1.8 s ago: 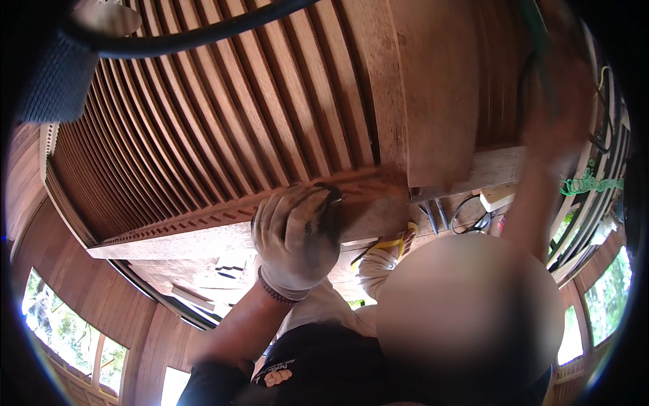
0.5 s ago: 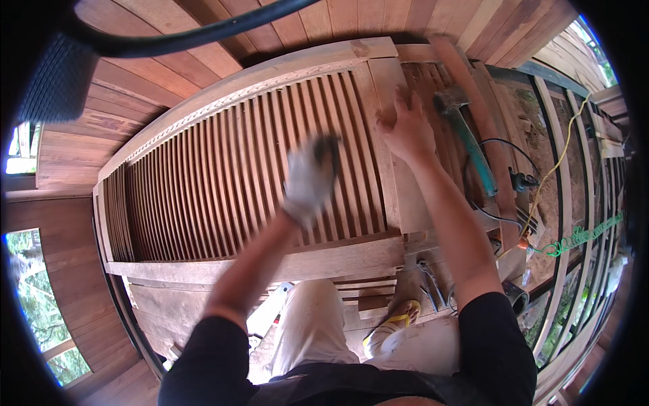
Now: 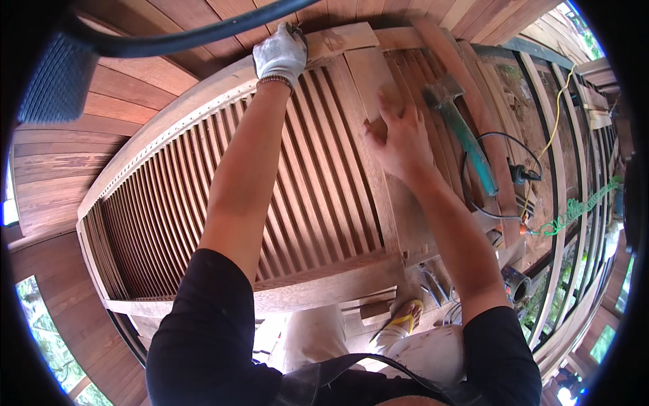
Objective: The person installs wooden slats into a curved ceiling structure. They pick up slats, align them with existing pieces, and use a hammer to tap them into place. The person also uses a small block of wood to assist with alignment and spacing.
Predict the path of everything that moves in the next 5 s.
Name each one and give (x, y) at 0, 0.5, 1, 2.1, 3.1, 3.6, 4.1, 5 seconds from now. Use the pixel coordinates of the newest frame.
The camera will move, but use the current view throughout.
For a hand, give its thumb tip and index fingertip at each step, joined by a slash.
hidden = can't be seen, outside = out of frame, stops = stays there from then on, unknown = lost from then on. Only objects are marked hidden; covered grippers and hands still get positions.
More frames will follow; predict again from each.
wide flat wooden board: (393, 147) (414, 158) (392, 132) (395, 137) (408, 163) (405, 172) (411, 165) (405, 158)
left hand: (295, 30)/(285, 29) (296, 25)/(287, 26) (293, 22)/(287, 26) (296, 20)/(288, 23) (289, 18)/(281, 21) unknown
right hand: (367, 128)/(379, 94) (392, 192)/(420, 155) (388, 199)/(409, 161) (400, 210)/(422, 172) (398, 210)/(423, 170) (397, 215)/(421, 171) (402, 214)/(424, 172) (396, 211)/(422, 167)

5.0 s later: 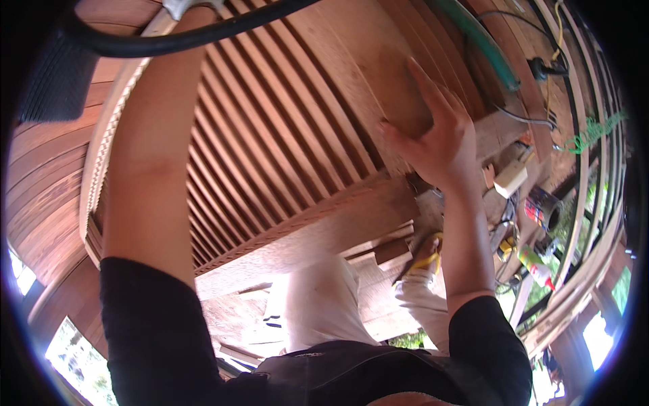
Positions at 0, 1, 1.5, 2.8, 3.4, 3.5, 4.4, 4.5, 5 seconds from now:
wide flat wooden board: (390, 56) (370, 25) (370, 28) (417, 21) (444, 52) stops
right hand: (392, 125)/(414, 60) (395, 125)/(416, 58) (404, 124)/(420, 56) (422, 109)/(437, 65) (355, 80)/(358, 29) (356, 80)/(360, 30) (360, 76)/(359, 31) (358, 76)/(359, 32) (345, 66)/(348, 19)

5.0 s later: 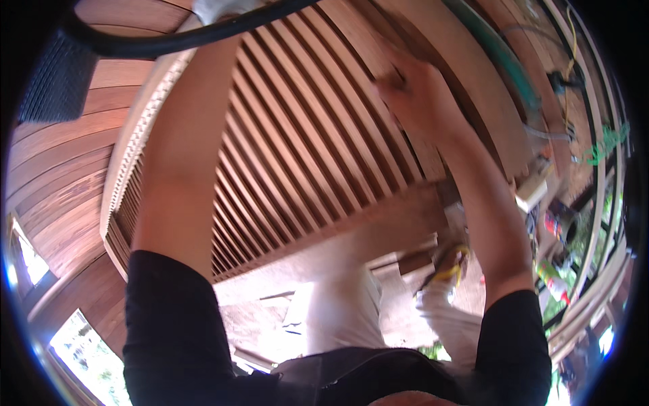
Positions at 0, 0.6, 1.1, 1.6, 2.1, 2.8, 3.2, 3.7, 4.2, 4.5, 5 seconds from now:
wide flat wooden board: (472, 66) (472, 66) (472, 66) (472, 66) (472, 66) (472, 66) (472, 66) (472, 66) (452, 36) (409, 40) (412, 25)
left hand: outside (237, 16)/(237, 13) (390, 108)/(340, 80) (410, 108)/(344, 82) (413, 108)/(350, 83) (417, 114)/(351, 85) outside outside (357, 178)/(332, 144) (366, 185)/(344, 164) (371, 182)/(353, 166)
right hand: (376, 83)/(377, 36) (450, 237)/(458, 199) (424, 227)/(431, 180) (437, 229)/(432, 182) (438, 226)/(443, 197) (437, 223)/(444, 188) (437, 217)/(438, 173) (443, 217)/(441, 167) (485, 128)/(511, 79) (457, 122)/(477, 83) (449, 120)/(472, 72)

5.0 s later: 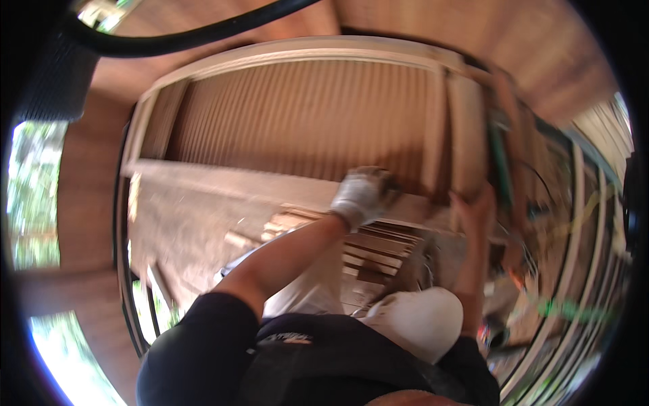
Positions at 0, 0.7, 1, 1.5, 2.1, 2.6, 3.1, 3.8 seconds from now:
wide flat wooden board: (467, 132) (458, 139) (459, 137) (458, 137) (457, 140) (454, 142) (453, 144) (448, 142)
left hand: (390, 190)/(385, 177) (379, 199)/(380, 183) (382, 196)/(383, 181) (383, 197)/(383, 182) (386, 198)/(384, 184) (393, 198)/(388, 184) (387, 201)/(387, 192) (398, 63)/(385, 33)
right hand: (451, 193)/(480, 179) (439, 189)/(471, 179) (437, 183)/(472, 173) (437, 185)/(473, 172) (438, 185)/(473, 174) (448, 179)/(470, 171) (447, 176)/(466, 163) (445, 128)/(469, 125)

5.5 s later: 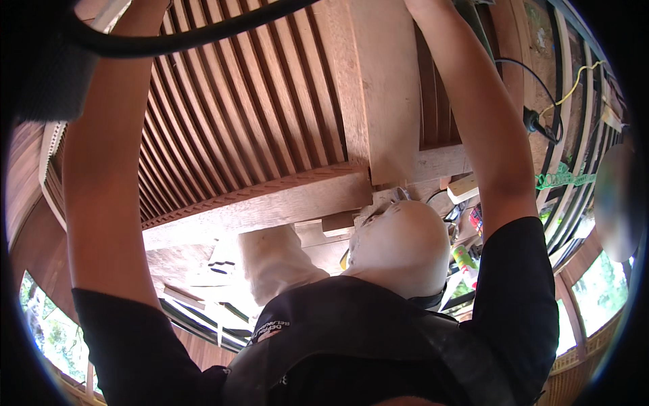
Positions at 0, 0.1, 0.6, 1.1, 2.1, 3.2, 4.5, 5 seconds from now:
wide flat wooden board: (390, 76) (391, 76) (371, 57) (380, 41) (437, 70) (427, 66) (427, 66) (431, 58)
louvered wooden panel: (203, 117) (203, 117) (203, 117) (203, 117) (141, 172) (158, 114) (167, 103) (149, 99)
right hand: outside outside (392, 80)/(409, 46) (365, 82)/(417, 37) (427, 15)/outside outside (429, 101)/(458, 64) (425, 162)/(465, 138)

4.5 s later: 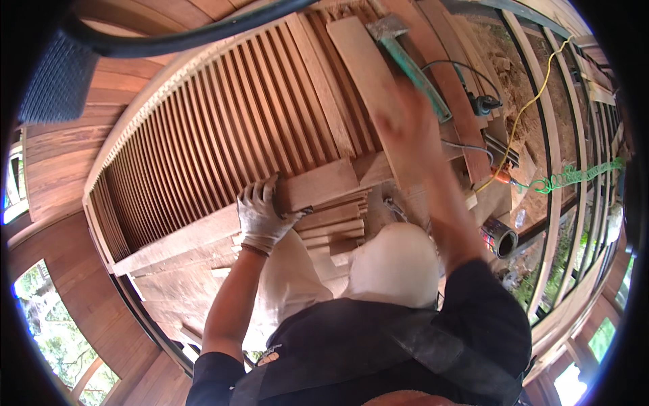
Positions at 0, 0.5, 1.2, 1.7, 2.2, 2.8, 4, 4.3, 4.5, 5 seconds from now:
wide flat wooden board: (377, 93) (381, 89) (411, 246) (407, 245) (403, 266) stops
small wooden block: (343, 247) (343, 247) (343, 247) (343, 247) (343, 247) (347, 250) (380, 166) (389, 157) (393, 160) (390, 171)
left hand: (294, 213)/(272, 178) (296, 199)/(275, 162) (300, 194)/(277, 155) (265, 205)/(239, 170) (255, 203)/(233, 172) (301, 189)/(280, 149) (300, 199)/(286, 162) (303, 199)/(288, 162) (306, 139)/(303, 127) (324, 91)/(312, 88)
right hand: (369, 108)/(379, 77) (398, 169)/(420, 136) (398, 293)/(419, 285) (399, 284)/(419, 274) (394, 301)/(417, 295) (352, 260)/(341, 248) (376, 179)/(409, 151) (380, 181)/(414, 149) (383, 186)/(416, 151) (373, 205)/(419, 165)

